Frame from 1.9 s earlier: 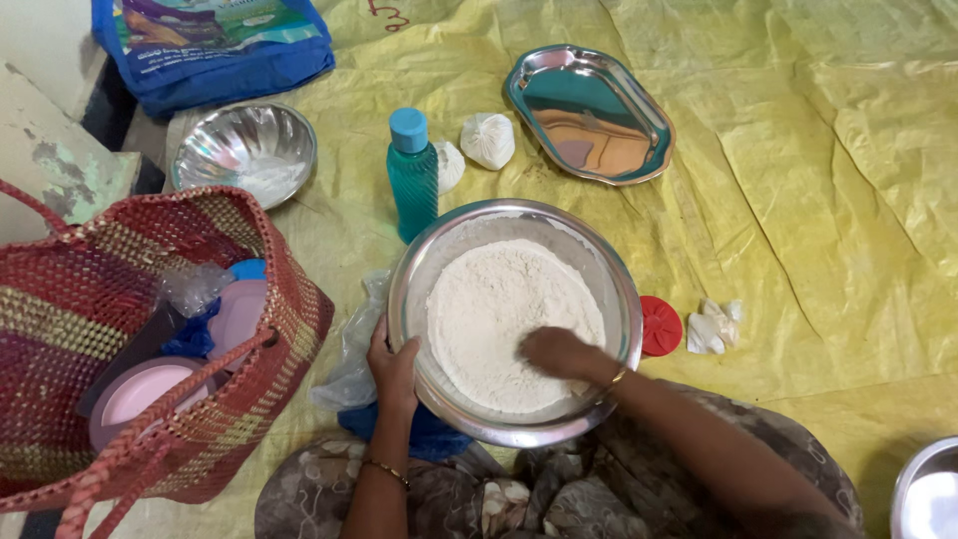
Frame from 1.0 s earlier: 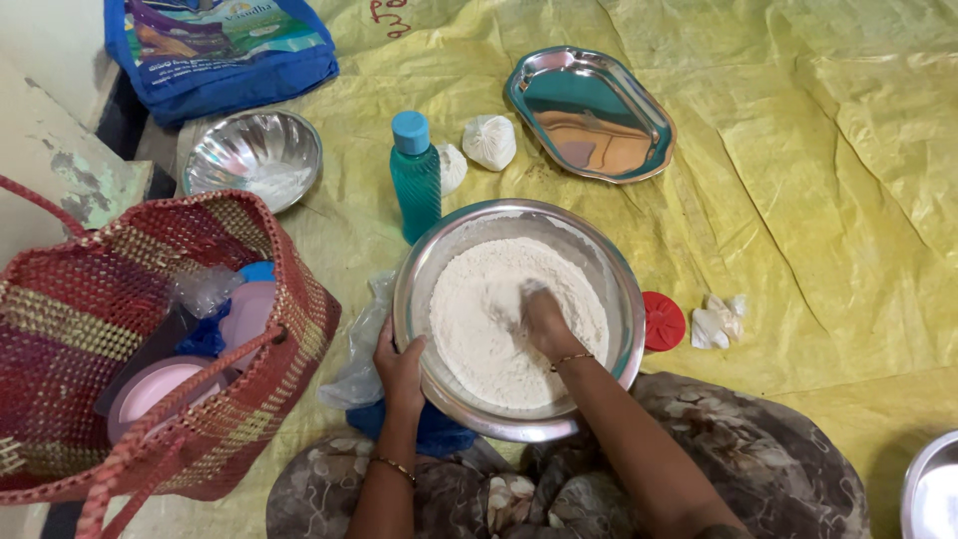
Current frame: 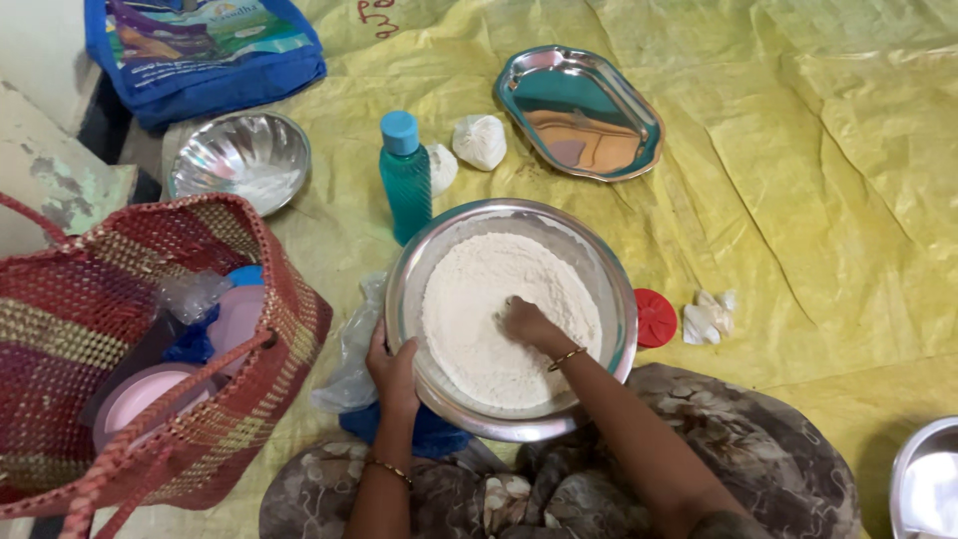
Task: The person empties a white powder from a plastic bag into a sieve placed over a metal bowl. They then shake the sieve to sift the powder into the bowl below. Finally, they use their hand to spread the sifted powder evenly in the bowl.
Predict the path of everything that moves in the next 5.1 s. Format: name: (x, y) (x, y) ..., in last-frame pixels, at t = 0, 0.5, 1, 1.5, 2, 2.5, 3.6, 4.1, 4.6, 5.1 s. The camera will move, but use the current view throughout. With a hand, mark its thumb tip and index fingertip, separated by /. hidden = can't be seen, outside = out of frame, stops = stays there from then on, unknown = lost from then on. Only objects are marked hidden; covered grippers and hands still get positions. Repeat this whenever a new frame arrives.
small clear plastic bag of white powder: (699, 325) (699, 325) (699, 325) (694, 309) (690, 293) (631, 318) (559, 354) (554, 376) (537, 398) (541, 393)
left hand: (415, 339)/(390, 310) (414, 342)/(389, 314) (411, 342)/(385, 317) (398, 349)/(346, 329) (408, 357)/(375, 335) (541, 320)/(576, 307) (523, 358)/(522, 330) (531, 365)/(527, 349) (519, 380)/(508, 382) (519, 384)/(512, 372)
right hand: (499, 314)/(509, 304) (534, 294)/(521, 281) (510, 281)/(504, 266) (667, 282)/(674, 259) (691, 279)/(691, 282) (639, 321)/(619, 306) (552, 363)/(555, 333) (547, 375)/(543, 349) (523, 395)/(528, 375) (532, 387)/(533, 367)

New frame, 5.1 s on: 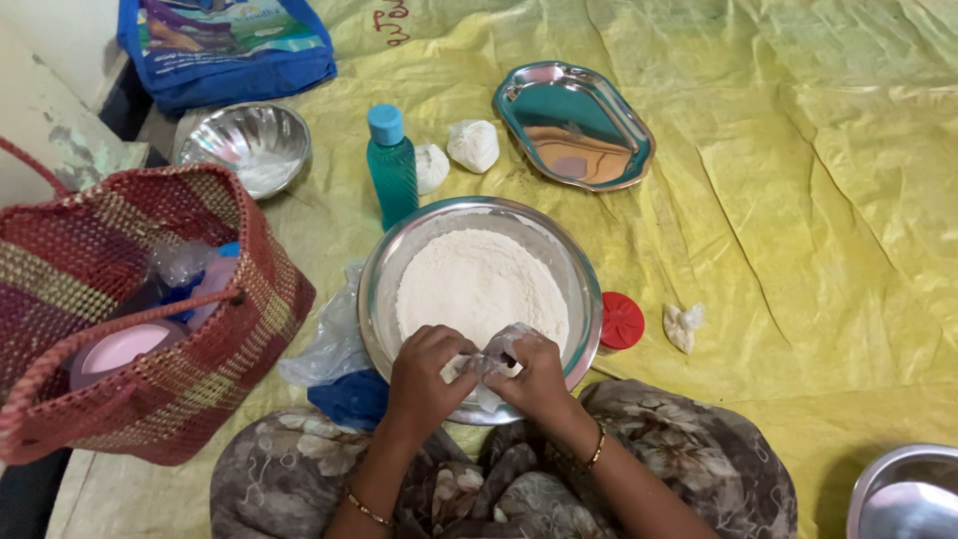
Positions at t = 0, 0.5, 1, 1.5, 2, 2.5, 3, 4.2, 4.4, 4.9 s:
small clear plastic bag of white powder: (485, 374) (476, 366) (483, 365) (480, 368) (491, 351) (476, 360) (476, 350) (481, 369) (478, 364) (480, 350)
left hand: (472, 368)/(467, 356) (474, 359)/(463, 360) (475, 358)/(474, 355) (471, 355)/(472, 353) (483, 352)/(472, 334) (470, 345)/(465, 333) (450, 332)/(447, 326) (465, 353)/(459, 357) (457, 348)/(455, 353) (463, 345)/(461, 347)
right hand: (487, 374)/(490, 355) (475, 375)/(480, 352) (482, 362)/(488, 345) (490, 356)/(493, 343) (508, 339)/(503, 329) (487, 353)/(481, 339) (502, 340)/(499, 334) (505, 361)/(494, 346) (501, 352)/(491, 342) (488, 354)/(480, 330)

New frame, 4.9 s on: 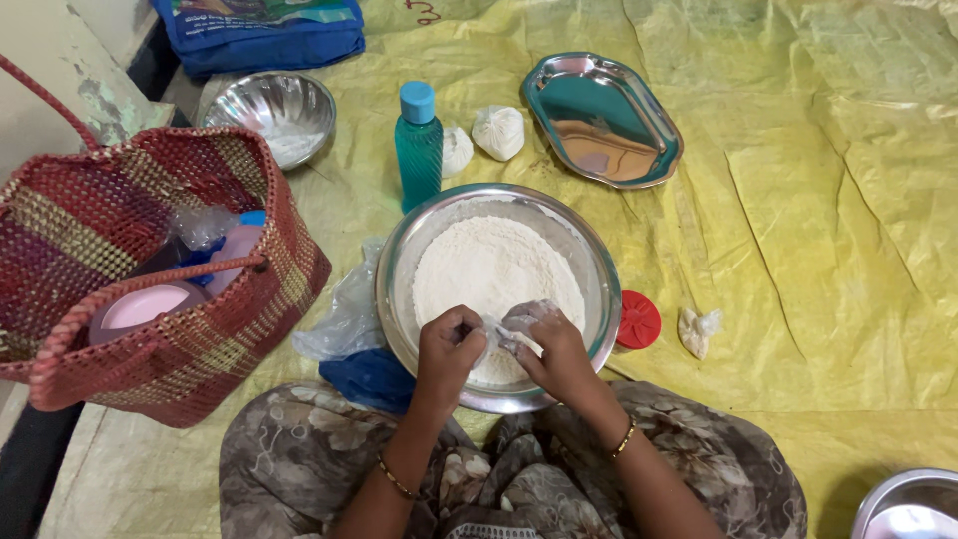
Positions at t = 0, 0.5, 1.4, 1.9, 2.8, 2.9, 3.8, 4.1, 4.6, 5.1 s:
small clear plastic bag of white powder: (501, 341) (506, 346) (520, 349) (526, 362) (507, 367) (506, 367) (505, 372) (510, 368) (496, 366) (498, 366)
left hand: (483, 335)/(482, 337) (497, 341)/(490, 329) (520, 357)/(519, 346) (516, 353)/(518, 340) (504, 342)/(502, 344) (499, 338)/(501, 342) (501, 345)/(502, 351) (498, 347)/(503, 345) (490, 345)/(489, 341) (484, 340)/(484, 339)
right hand: (509, 347)/(503, 322) (519, 348)/(524, 323) (526, 331)/(517, 336) (525, 331)/(523, 336) (513, 345)/(508, 346) (513, 345)/(508, 345) (519, 359)/(513, 353) (526, 352)/(520, 350) (526, 358)/(520, 352) (513, 355)/(512, 346)

